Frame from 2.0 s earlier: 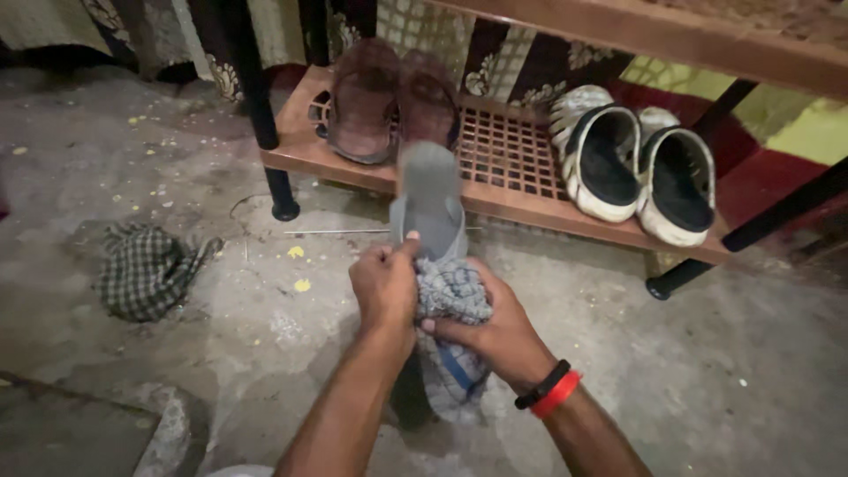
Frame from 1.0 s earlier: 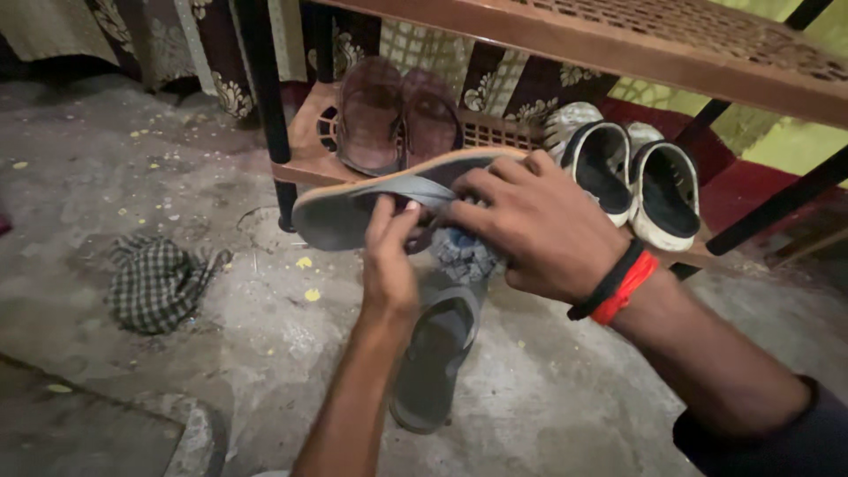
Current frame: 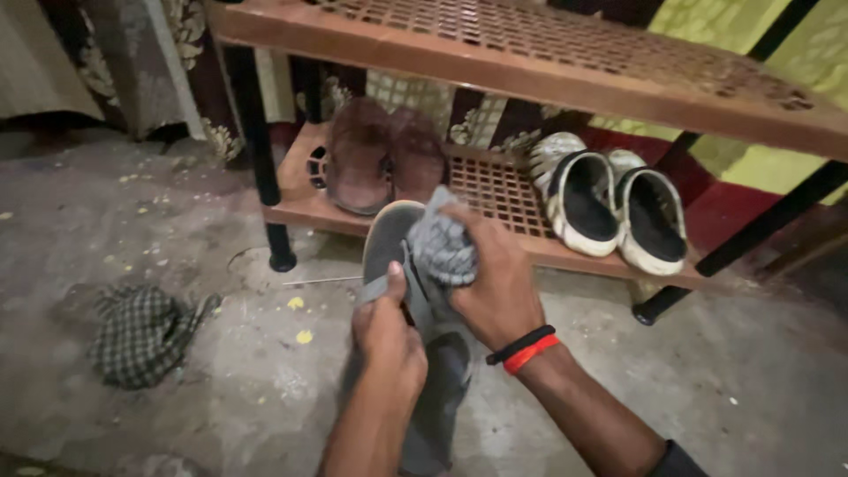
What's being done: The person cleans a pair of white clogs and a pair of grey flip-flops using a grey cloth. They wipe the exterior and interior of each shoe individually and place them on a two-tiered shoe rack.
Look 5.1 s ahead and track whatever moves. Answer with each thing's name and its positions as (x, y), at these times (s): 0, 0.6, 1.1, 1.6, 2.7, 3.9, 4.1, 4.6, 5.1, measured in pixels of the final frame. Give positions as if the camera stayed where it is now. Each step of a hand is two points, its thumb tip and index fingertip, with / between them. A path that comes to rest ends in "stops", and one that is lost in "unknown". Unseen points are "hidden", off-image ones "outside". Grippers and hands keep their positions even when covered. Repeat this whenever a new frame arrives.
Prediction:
grey flip-flop: (395, 265) (466, 283) (572, 291) (563, 266) (565, 178) (572, 197) stops
grey flip-flop: (440, 397) (440, 397) (440, 397) (440, 397) (440, 397) (494, 352) (492, 356) (450, 342) (444, 324)
grey cloth with blue stripe: (441, 246) (502, 409) (553, 399) (546, 377) (501, 238) (496, 379) (482, 385) (498, 403) (494, 398)
left hand: (398, 265)/(406, 263) (420, 274)/(443, 267) (540, 292)/(534, 276) (520, 297)/(532, 300) (439, 331)/(436, 315) (437, 326)/(423, 308) (438, 315)/(426, 297) (436, 304)/(432, 297) (377, 278)/(392, 275)
right hand: (455, 273)/(445, 216) (501, 405)/(501, 357) (561, 416)/(545, 369) (547, 382)/(547, 342) (508, 252)/(517, 221) (514, 403)/(503, 357) (501, 409)/(499, 369) (501, 396)/(501, 361) (498, 391)/(500, 353)

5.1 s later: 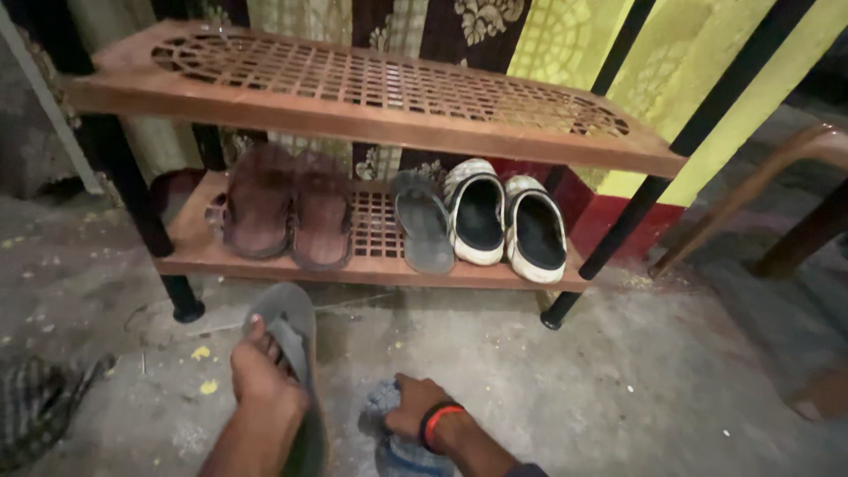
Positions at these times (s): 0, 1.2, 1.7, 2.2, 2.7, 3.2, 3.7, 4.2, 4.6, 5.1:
grey flip-flop: (289, 364) (294, 322) (283, 347) (291, 314) (306, 288) (295, 303) (338, 328) (367, 339) (329, 315) (347, 311)
grey cloth with blue stripe: (394, 424) (302, 261) (386, 304) (399, 324) (389, 334) (382, 303) (419, 324) (376, 308) (352, 364) (385, 335)
left hand: (256, 321)/(278, 315) (288, 300)/(305, 285) (350, 321)/(353, 326) (363, 335)/(351, 329) (333, 341)/(340, 326) (348, 328)/(337, 321) (365, 338)/(348, 329) (354, 334)/(347, 313) (321, 326)/(303, 331) (343, 337)/(336, 337)
right hand: (394, 417)/(400, 376) (328, 294)/(306, 223) (382, 305)/(396, 267) (414, 323)/(405, 273) (398, 340)/(385, 305) (392, 306)/(397, 261) (418, 344)/(419, 309) (395, 314)/(366, 266) (361, 397)/(360, 336) (382, 357)/(397, 309)

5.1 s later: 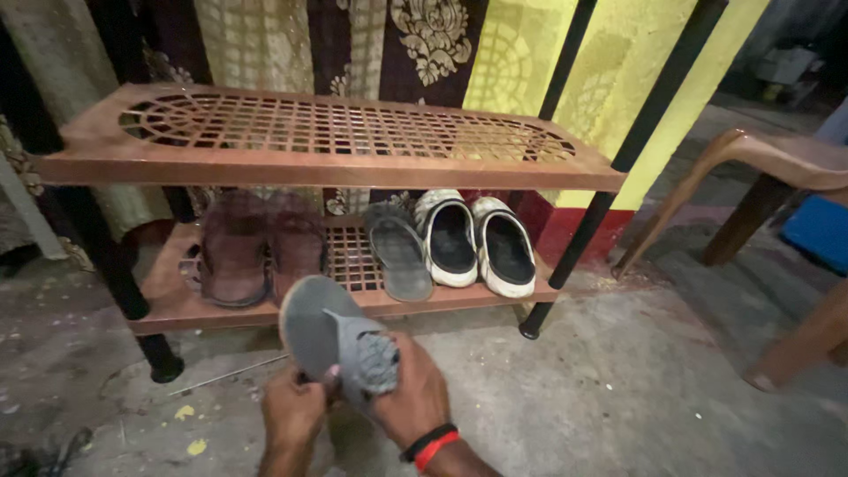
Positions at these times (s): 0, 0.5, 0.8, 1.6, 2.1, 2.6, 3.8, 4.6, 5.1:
grey flip-flop: (337, 344) (314, 336) (310, 337) (386, 363) (429, 409) (417, 437) (376, 431) (353, 397) (354, 422)
grey cloth with blue stripe: (376, 363) (357, 372) (366, 386) (433, 400) (478, 393) (479, 383) (425, 434) (358, 410) (355, 410)
left hand: (334, 370)/(327, 371) (308, 365)/(298, 359) (306, 359)/(292, 354) (367, 371)/(376, 373) (393, 428)/(372, 368) (406, 443)/(391, 427) (371, 454)/(351, 430) (338, 432)/(329, 429) (337, 453)/(325, 428)
right hand: (375, 385)/(385, 338) (348, 376)/(358, 335) (378, 410)/(372, 363) (431, 422)/(424, 387) (470, 407)/(470, 383) (468, 388)/(472, 360) (432, 464)/(419, 400) (376, 462)/(357, 410) (368, 429)/(364, 391)

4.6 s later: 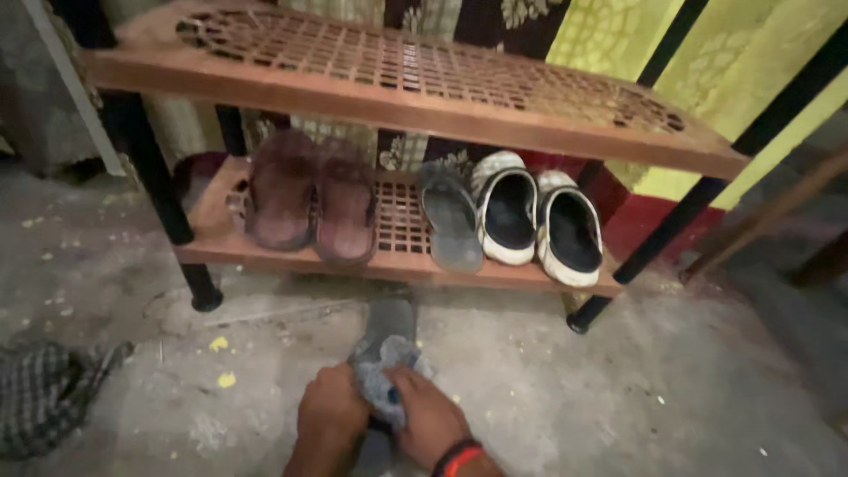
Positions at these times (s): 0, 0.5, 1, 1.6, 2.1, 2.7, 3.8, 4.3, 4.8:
grey flip-flop: (382, 360) (381, 386) (380, 386) (379, 393) (384, 375) (391, 375) (386, 378) (385, 384) (386, 387)
grey cloth with blue stripe: (387, 375) (383, 374) (382, 373) (383, 373) (382, 416) (388, 418) (434, 408) (444, 411) (448, 411)
left hand: (364, 392)/(354, 388) (361, 413)/(351, 387) (349, 394)/(344, 386) (356, 403)/(347, 395) (345, 391)/(345, 386) (357, 413)/(375, 368) (356, 399)/(370, 366) (358, 413)/(369, 372) (366, 395)/(374, 384)
right hand: (400, 429)/(385, 375) (394, 395)/(395, 357) (391, 394)/(395, 359) (394, 395)/(395, 360) (404, 454)/(379, 415) (384, 453)/(382, 400) (402, 464)/(385, 430) (425, 463)/(396, 427) (419, 462)/(396, 432)

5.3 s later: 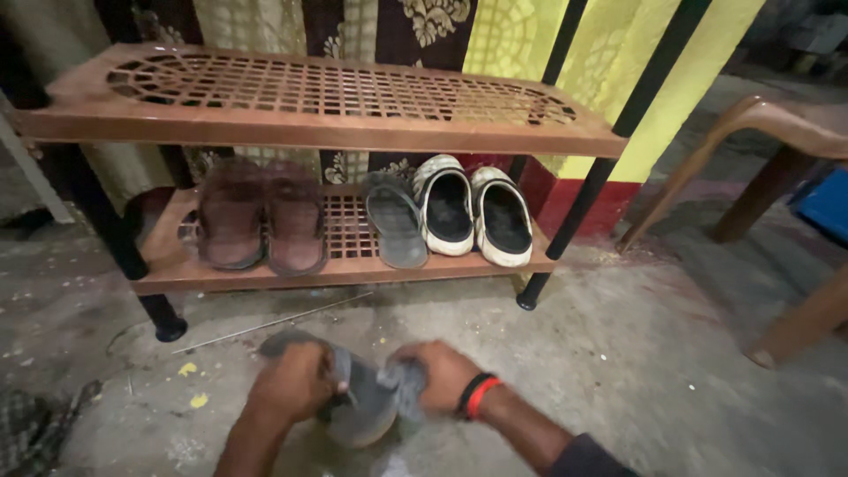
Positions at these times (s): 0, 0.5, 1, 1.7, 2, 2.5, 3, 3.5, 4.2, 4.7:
grey flip-flop: (342, 384) (313, 337) (323, 339) (330, 334) (339, 350) (346, 385) (346, 393) (347, 384) (379, 346) (324, 273)
grey cloth with blue stripe: (404, 387) (349, 301) (373, 351) (369, 392) (376, 419) (384, 437) (397, 405) (364, 439) (396, 328) (390, 304)
left hand: (342, 389)/(324, 368) (334, 330)/(339, 319) (336, 334)/(331, 330) (330, 327)/(340, 322) (326, 341)/(340, 339) (363, 396)/(340, 393) (335, 404)/(324, 391) (345, 417)/(323, 397) (372, 367)/(355, 361) (330, 310)/(310, 295)
right hand: (416, 393)/(393, 368) (361, 333)/(341, 265) (375, 369)/(372, 323) (387, 422)/(359, 372) (386, 441)/(360, 389) (402, 438)/(374, 426) (403, 381)/(408, 334) (387, 448)/(357, 420) (423, 336)/(394, 297) (393, 319)/(400, 271)

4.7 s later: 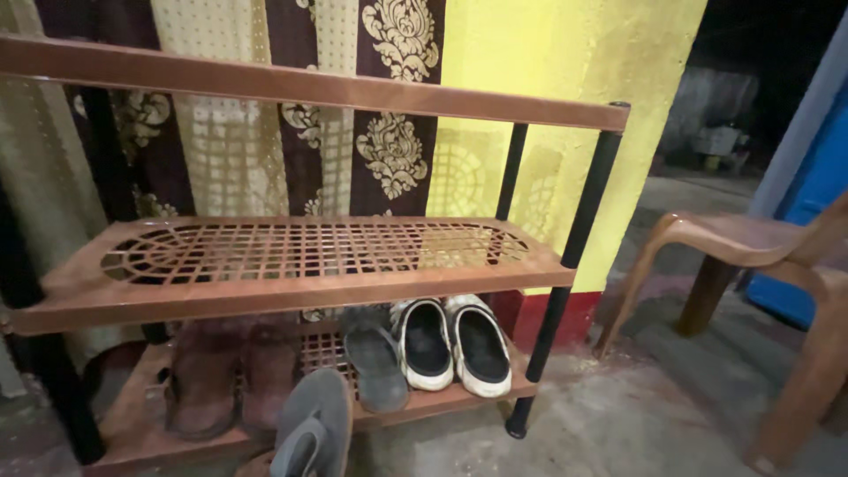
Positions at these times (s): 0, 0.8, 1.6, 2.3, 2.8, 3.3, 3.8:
grey flip-flop: (313, 431) (345, 376) (334, 359) (324, 365) (322, 361) (331, 363) (331, 363)
grey cloth with blue stripe: (382, 457) (372, 419) (374, 428) (387, 441) (397, 452) (411, 452) (411, 453)
left hand: (318, 468)/(297, 451) (356, 460)/(335, 403) (358, 422)/(327, 373) (335, 424)/(322, 384) (350, 431)/(318, 382) (245, 431)/(220, 386) (259, 432)/(245, 404)
right hand: (386, 476)/(390, 417) (365, 403)/(373, 377) (393, 436)/(396, 415) (386, 417)/(398, 398) (390, 418)/(400, 399) (394, 424)/(396, 401) (397, 422)/(401, 404)

